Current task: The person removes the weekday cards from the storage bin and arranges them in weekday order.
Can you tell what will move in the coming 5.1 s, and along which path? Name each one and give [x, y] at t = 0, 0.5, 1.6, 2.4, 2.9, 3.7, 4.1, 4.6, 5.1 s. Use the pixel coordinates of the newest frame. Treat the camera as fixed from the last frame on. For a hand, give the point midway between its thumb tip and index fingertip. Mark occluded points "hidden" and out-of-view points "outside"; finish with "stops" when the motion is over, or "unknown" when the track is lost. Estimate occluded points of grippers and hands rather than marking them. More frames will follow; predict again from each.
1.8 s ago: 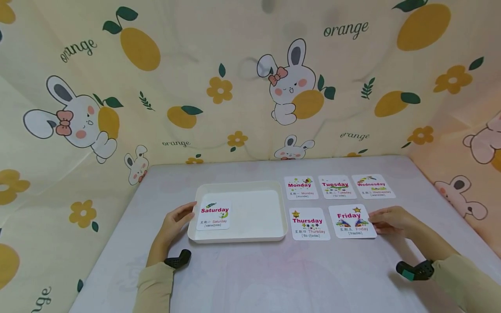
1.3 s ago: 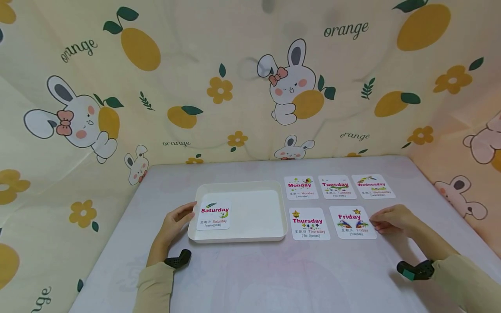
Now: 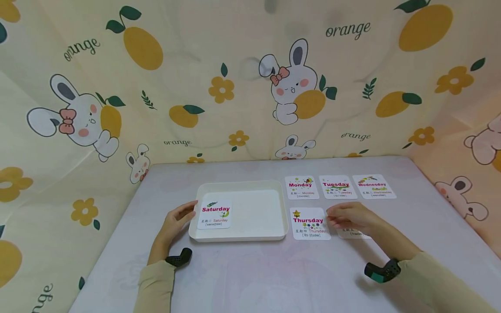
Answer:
right hand: [330, 213] [309, 211] [270, 209] [246, 212] [239, 209] [237, 207] stops

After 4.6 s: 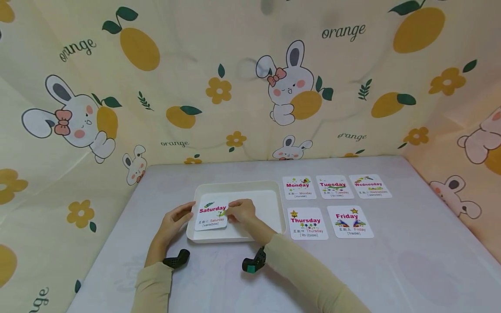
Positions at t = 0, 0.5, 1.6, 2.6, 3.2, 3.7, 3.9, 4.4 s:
Saturday flashcard: [212, 213] [213, 213] [213, 212] [221, 208] [225, 208] [232, 208] [236, 209] [246, 209]
right hand: [231, 210] [231, 209] [232, 207] [240, 204] [245, 204] [252, 204] [256, 205] [267, 205]

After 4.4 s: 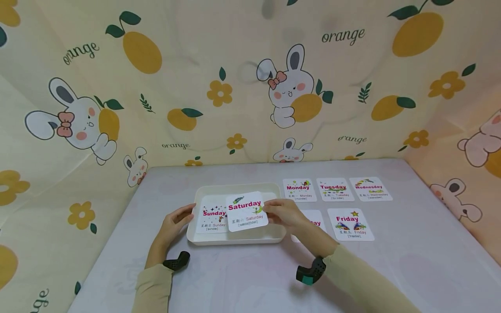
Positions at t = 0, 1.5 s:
Saturday flashcard: [247, 211] [283, 208]
right hand: [267, 207] [302, 205]

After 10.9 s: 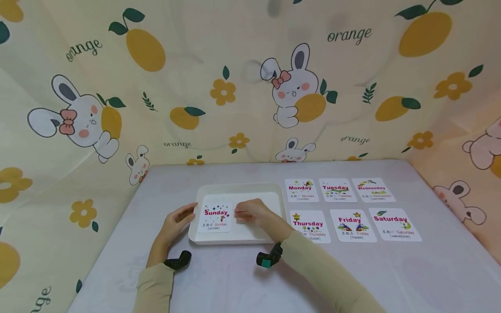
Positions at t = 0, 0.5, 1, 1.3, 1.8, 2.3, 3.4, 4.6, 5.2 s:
Sunday flashcard: [215, 217] [215, 217] [213, 216] [213, 216] [217, 214] [222, 212] [236, 211] [258, 220] [272, 224]
right hand: [240, 206] [238, 206] [234, 207] [233, 207] [236, 205] [241, 203] [258, 203] [279, 210] [292, 215]

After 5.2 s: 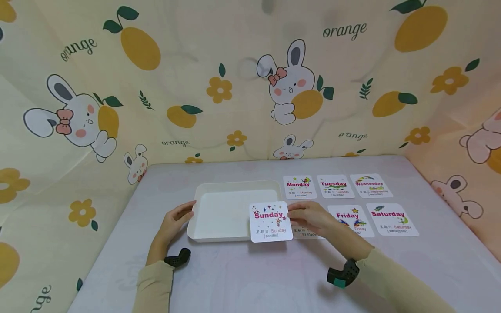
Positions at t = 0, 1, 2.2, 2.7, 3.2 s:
Sunday flashcard: [270, 221] [293, 237] [314, 257] [317, 262] [318, 265]
right hand: [289, 212] [311, 229] [333, 248] [336, 253] [338, 258]

